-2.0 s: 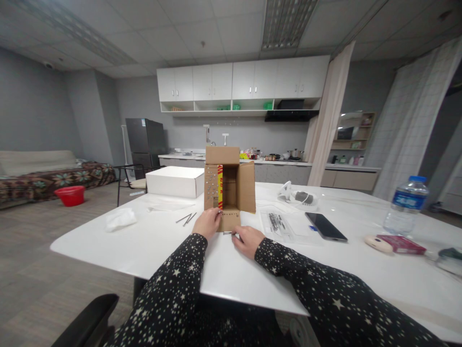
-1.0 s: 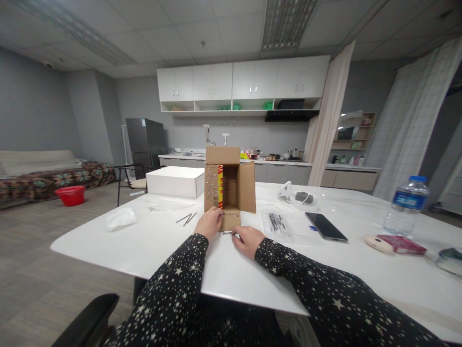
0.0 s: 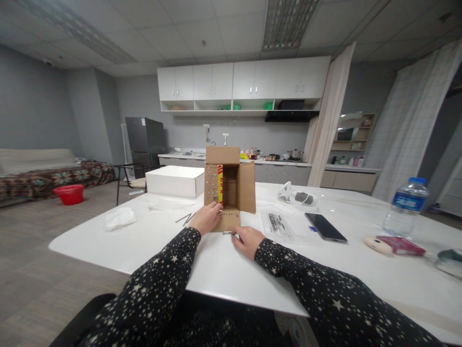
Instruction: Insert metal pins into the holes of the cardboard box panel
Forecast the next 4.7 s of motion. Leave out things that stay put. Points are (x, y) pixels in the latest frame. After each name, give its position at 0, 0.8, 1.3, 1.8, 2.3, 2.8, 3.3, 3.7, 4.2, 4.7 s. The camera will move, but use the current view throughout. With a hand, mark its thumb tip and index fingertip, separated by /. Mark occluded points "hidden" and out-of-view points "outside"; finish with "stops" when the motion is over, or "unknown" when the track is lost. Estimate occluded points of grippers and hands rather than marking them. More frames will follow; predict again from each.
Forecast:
left hand: (220, 212)/(223, 211) (220, 213)/(221, 214) (221, 212)/(221, 210) (220, 213)/(221, 214) (227, 226)/(225, 226) stops

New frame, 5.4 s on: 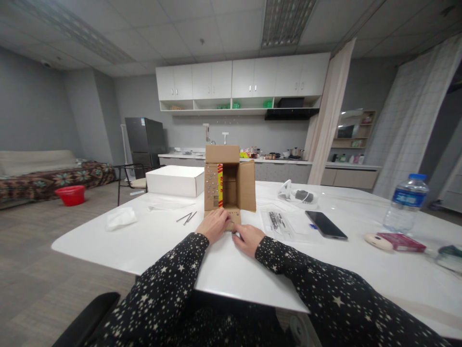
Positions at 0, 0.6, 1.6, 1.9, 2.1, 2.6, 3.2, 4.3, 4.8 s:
left hand: (228, 220)/(228, 221) (231, 222)/(232, 221) (224, 216)/(224, 217) (223, 215)/(224, 215) (223, 215)/(223, 215) (223, 214)/(223, 215) (225, 215)/(226, 215) (222, 214)/(223, 210) (224, 212)/(225, 208)

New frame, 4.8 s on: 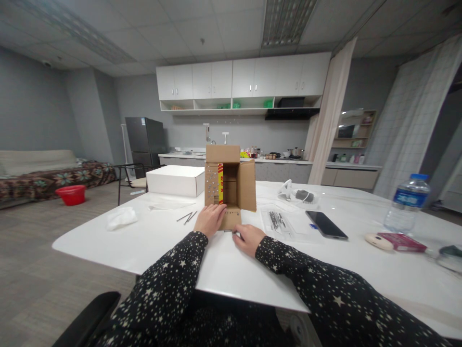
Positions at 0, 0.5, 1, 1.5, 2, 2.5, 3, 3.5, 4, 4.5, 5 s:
left hand: (225, 211)/(226, 207) (225, 211)/(227, 207) (223, 212)/(225, 209) (222, 214)/(223, 215) (230, 226)/(230, 225) (231, 229)/(229, 232) (232, 228)/(229, 229) (231, 226)/(228, 226) (228, 218)/(228, 220) stops

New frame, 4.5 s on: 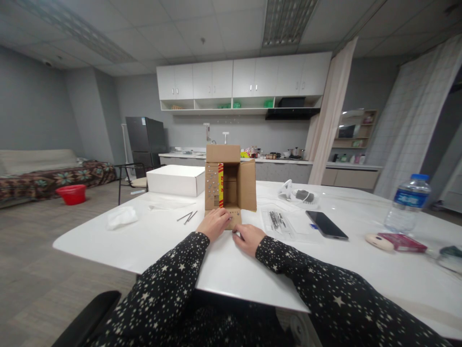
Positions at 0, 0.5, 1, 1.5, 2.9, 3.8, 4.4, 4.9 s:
left hand: (230, 220)/(232, 219) (228, 218)/(229, 218) (225, 215)/(226, 215) (224, 214)/(226, 214) (227, 214)/(227, 215) (225, 212)/(225, 212) stops

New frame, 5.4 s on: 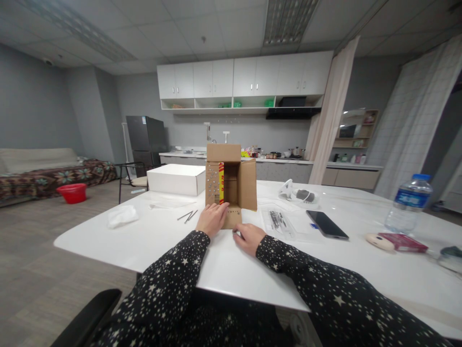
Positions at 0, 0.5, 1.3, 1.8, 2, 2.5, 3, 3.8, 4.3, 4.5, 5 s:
left hand: (226, 210)/(228, 205) (226, 212)/(229, 207) (225, 213)/(226, 214) (229, 217)/(229, 218) (231, 220)/(231, 221) (233, 225)/(234, 225) (233, 227)/(232, 231) (231, 228)/(236, 230) stops
right hand: (236, 235)/(234, 233) (236, 235)/(234, 234) (236, 235)/(234, 234) (236, 235)/(234, 233) (235, 235)/(234, 233) (235, 235)/(234, 233) (236, 235)/(235, 232) (237, 234)/(238, 230) (244, 232)/(242, 228) (244, 230)/(241, 229) (242, 230)/(236, 229)

